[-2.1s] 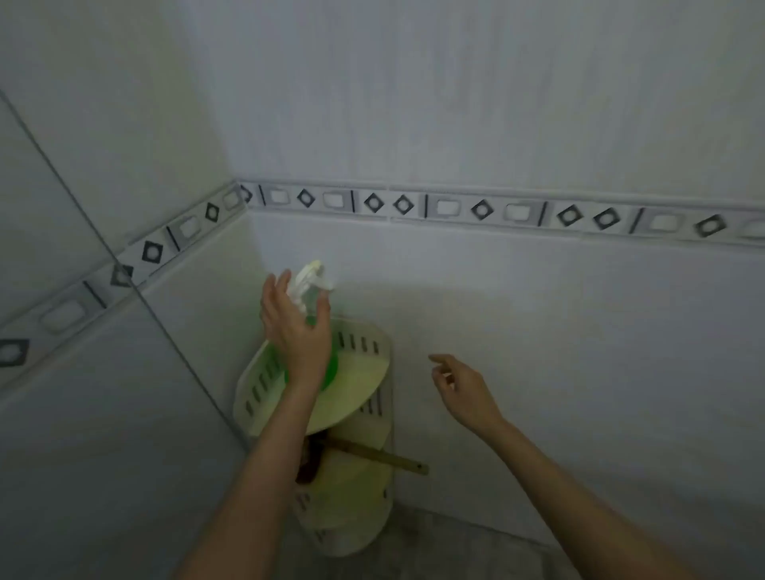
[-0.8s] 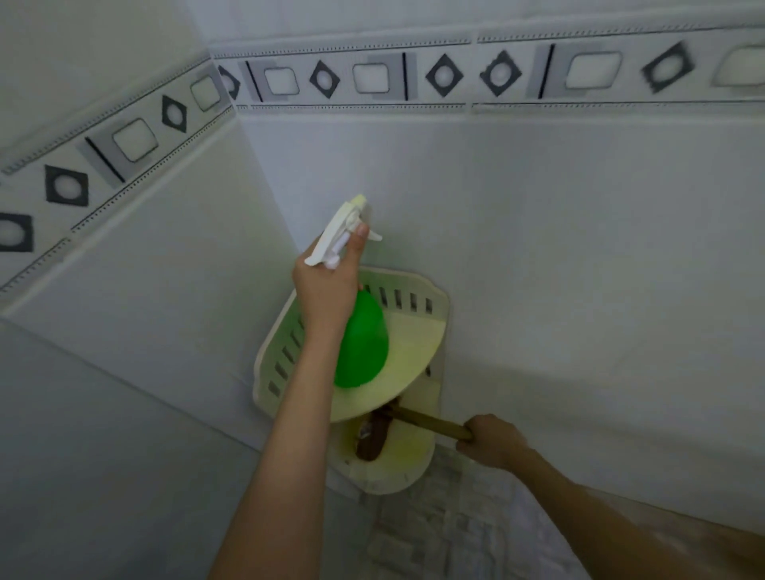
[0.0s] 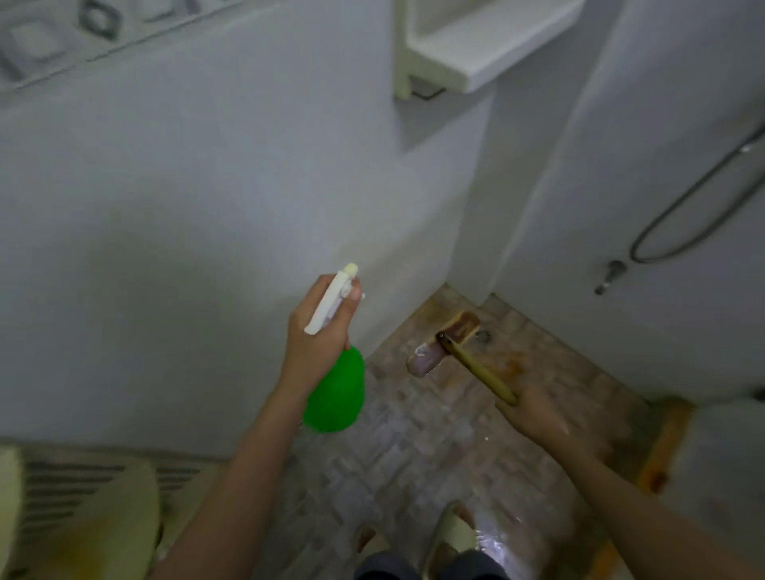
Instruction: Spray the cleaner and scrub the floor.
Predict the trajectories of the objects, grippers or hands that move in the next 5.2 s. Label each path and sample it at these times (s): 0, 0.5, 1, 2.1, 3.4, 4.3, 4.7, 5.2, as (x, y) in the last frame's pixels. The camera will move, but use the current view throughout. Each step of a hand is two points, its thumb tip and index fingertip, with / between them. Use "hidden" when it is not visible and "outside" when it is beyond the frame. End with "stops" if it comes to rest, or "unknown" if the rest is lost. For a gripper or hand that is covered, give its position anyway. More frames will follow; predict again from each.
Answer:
green spray bottle with white trigger: (337, 377) (479, 376) (457, 396) (450, 402) (453, 404) (469, 394) (497, 390) (512, 394)
brown scrub brush with wooden handle: (451, 346) (595, 356) (562, 387) (541, 385) (568, 418) (560, 394) (578, 391) (590, 406)
left hand: (352, 290)/(362, 286) (536, 332)/(536, 333) (506, 371)/(506, 372) (494, 374)/(484, 381) (496, 384)/(489, 395) (509, 370)/(507, 376) (537, 370)/(531, 377) (552, 371)/(545, 378)
right hand: (496, 403)/(506, 411) (595, 410)/(599, 422) (558, 417)/(556, 425) (550, 401)/(546, 395) (573, 437)/(578, 437) (564, 414)/(565, 406) (583, 410)/(584, 408) (605, 424)/(612, 420)

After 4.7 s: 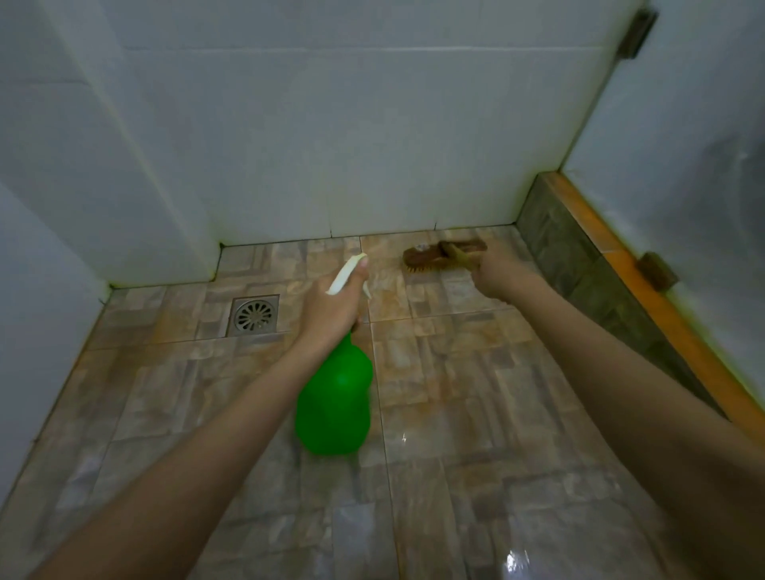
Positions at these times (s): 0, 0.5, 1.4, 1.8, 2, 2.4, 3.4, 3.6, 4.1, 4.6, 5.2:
green spray bottle with white trigger: (337, 378) (372, 355) (387, 370) (390, 393) (393, 417) (401, 461) (368, 500) (344, 498) (280, 493) (244, 487) (209, 466)
brown scrub brush with wooden handle: (448, 252) (477, 265) (514, 280) (534, 324) (532, 289) (553, 324) (483, 340) (484, 425) (401, 308) (365, 321) (329, 250)
left hand: (360, 258)/(366, 287) (386, 242)/(388, 274) (416, 254)/(412, 287) (426, 268)/(428, 293) (441, 290)/(440, 317) (455, 327)/(459, 347) (421, 343)/(430, 367) (387, 337)/(397, 368) (304, 329)/(322, 358) (250, 328)/(271, 361) (205, 318)/(237, 348)
right hand: (481, 272)/(477, 272) (522, 264)/(517, 254) (559, 287)/(561, 293) (581, 333)/(587, 344) (579, 322)/(579, 330) (621, 358)/(615, 362) (544, 382)/(503, 356) (534, 396)/(554, 412) (445, 339)/(417, 314) (402, 304)/(400, 309) (355, 279)/(335, 248)

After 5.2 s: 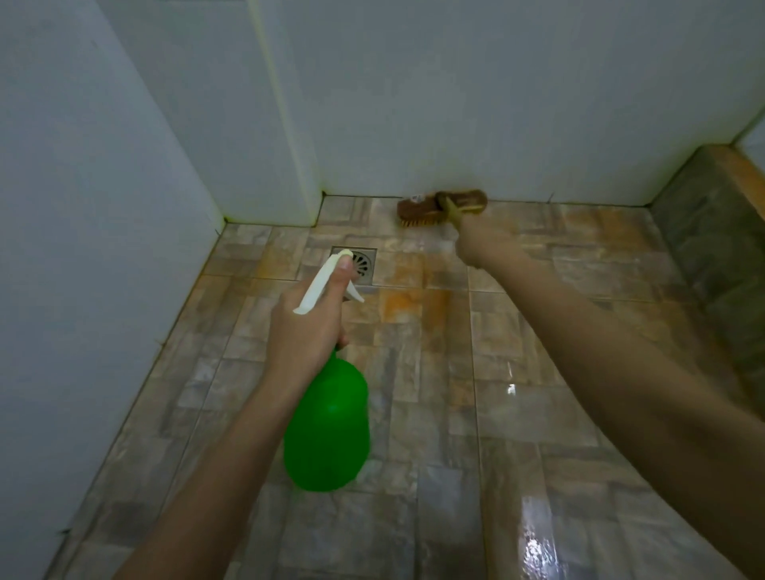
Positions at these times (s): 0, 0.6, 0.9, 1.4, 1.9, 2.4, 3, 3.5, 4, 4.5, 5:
green spray bottle with white trigger: (329, 398) (315, 385) (324, 377) (324, 377) (289, 379) (246, 408) (161, 472) (109, 485) (90, 483) (74, 513) (67, 516)
brown scrub brush with wooden handle: (446, 207) (419, 238) (423, 264) (464, 206) (428, 217) (349, 254) (300, 283) (194, 271) (200, 267) (189, 305) (202, 258)
left hand: (341, 252)/(359, 290) (317, 246)/(338, 275) (322, 238)/(347, 262) (322, 235)/(347, 261) (274, 235)/(296, 252) (221, 256)/(244, 277) (121, 303)/(164, 318) (56, 313)/(113, 328) (35, 315)/(91, 331) (21, 339)/(73, 350) (9, 346)/(72, 359)
right hand: (471, 241)/(450, 206) (456, 252)/(444, 244) (461, 267)/(446, 264) (495, 245)/(467, 200) (458, 249)/(438, 221) (384, 280)/(357, 244) (360, 304)/(294, 279) (240, 263)/(233, 260) (267, 275)/(248, 265) (264, 297)/(244, 288) (262, 261)/(243, 248)

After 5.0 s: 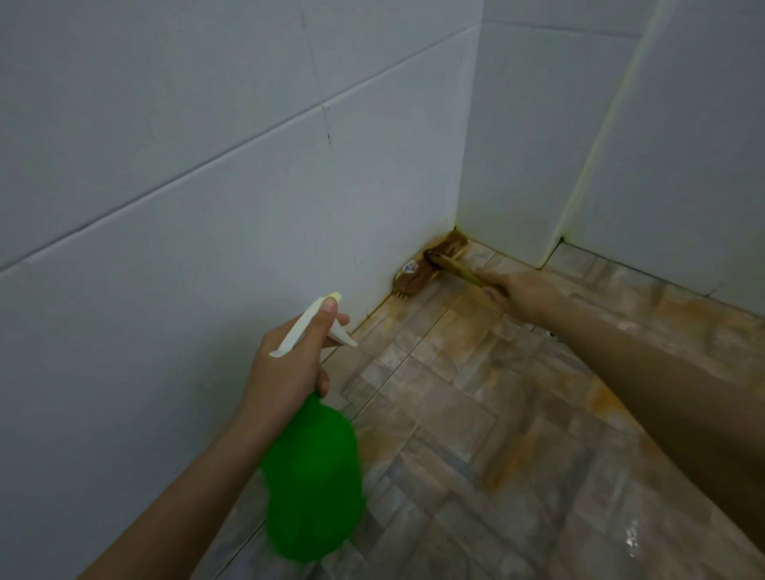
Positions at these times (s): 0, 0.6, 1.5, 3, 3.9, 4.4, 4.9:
green spray bottle with white trigger: (312, 450) (206, 567) outside outside outside outside (309, 552)
brown scrub brush with wooden handle: (436, 259) (334, 369) (324, 379) (351, 366) (312, 400) (409, 360) (434, 340)
left hand: (335, 292)/(354, 318) (221, 381)/(259, 379) outside/(88, 560) outside (160, 543)/(205, 544) (283, 439)/(315, 462) (332, 365)/(357, 386)
right hand: (489, 286)/(474, 266) (404, 409)/(382, 379) (388, 435)/(370, 396) (398, 418)/(385, 388) (382, 439)/(359, 404) (468, 380)/(445, 357) (486, 353)/(467, 338)

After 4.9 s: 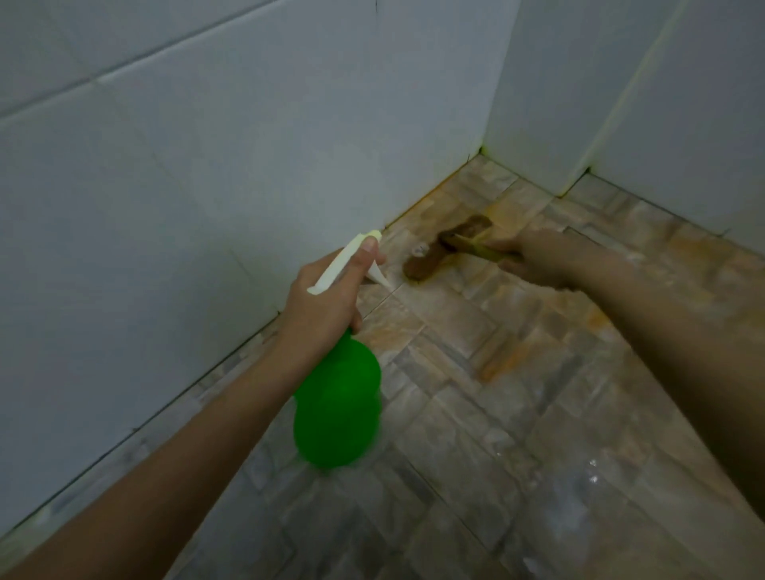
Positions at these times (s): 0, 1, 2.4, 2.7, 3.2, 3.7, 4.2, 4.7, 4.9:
green spray bottle with white trigger: (338, 380) (377, 323) (315, 364) (304, 376) (237, 440) outside outside outside outside
brown scrub brush with wooden handle: (452, 244) (485, 184) (473, 175) (463, 178) (426, 218) (353, 281) (213, 385) (289, 390) (284, 375)
left hand: (367, 231)/(386, 256) (405, 193)/(420, 219) (325, 218)/(349, 239) (309, 228)/(338, 253) (248, 278)/(282, 295) (112, 380)/(158, 393) (6, 518)/(57, 493) (61, 488)/(113, 486) (93, 461)/(137, 456)
right hand: (500, 258)/(483, 245) (527, 193)/(513, 180) (503, 221)/(498, 196) (502, 216)/(493, 193) (458, 265)/(447, 232) (379, 352)/(376, 345) (291, 451)/(246, 407) (371, 428)/(323, 390) (354, 401)/(295, 366)

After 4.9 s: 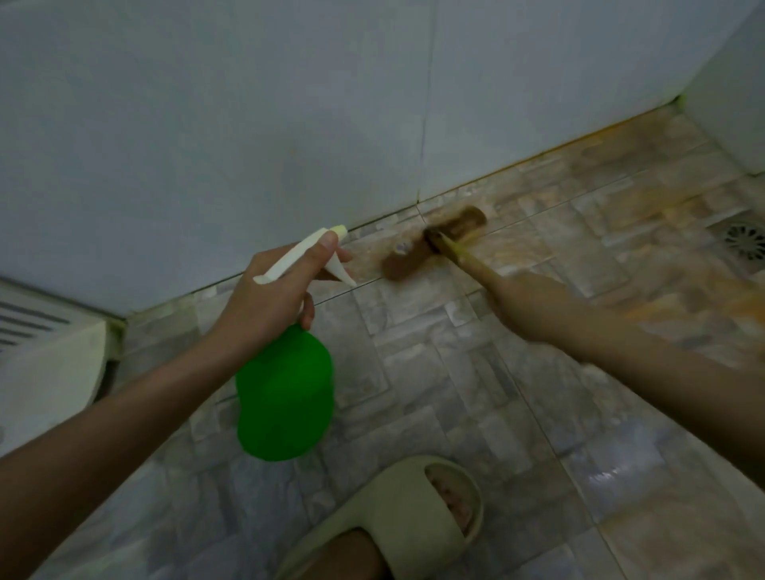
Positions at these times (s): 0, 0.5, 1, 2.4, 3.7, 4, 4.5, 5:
green spray bottle with white trigger: (286, 372) (333, 360) (389, 331) (518, 251) (445, 373) (434, 382) (454, 385) (504, 371)
brown scrub brush with wooden handle: (438, 242) (481, 206) (531, 175) (679, 131) (707, 320) (724, 327) (691, 387) outside
left hand: (333, 228)/(353, 241) (385, 232)/(403, 255) (451, 205)/(462, 232) (590, 147)/(594, 177) (571, 288)/(549, 316) (577, 313)/(530, 347) (597, 301)/(577, 337) (638, 280)/(622, 321)
right hand: (487, 287)/(454, 235) (524, 254)/(498, 209) (569, 219)/(552, 187) (715, 184)/(695, 136) (711, 397)/(718, 322) (734, 407)/(737, 338) (708, 452)/(714, 381) outside

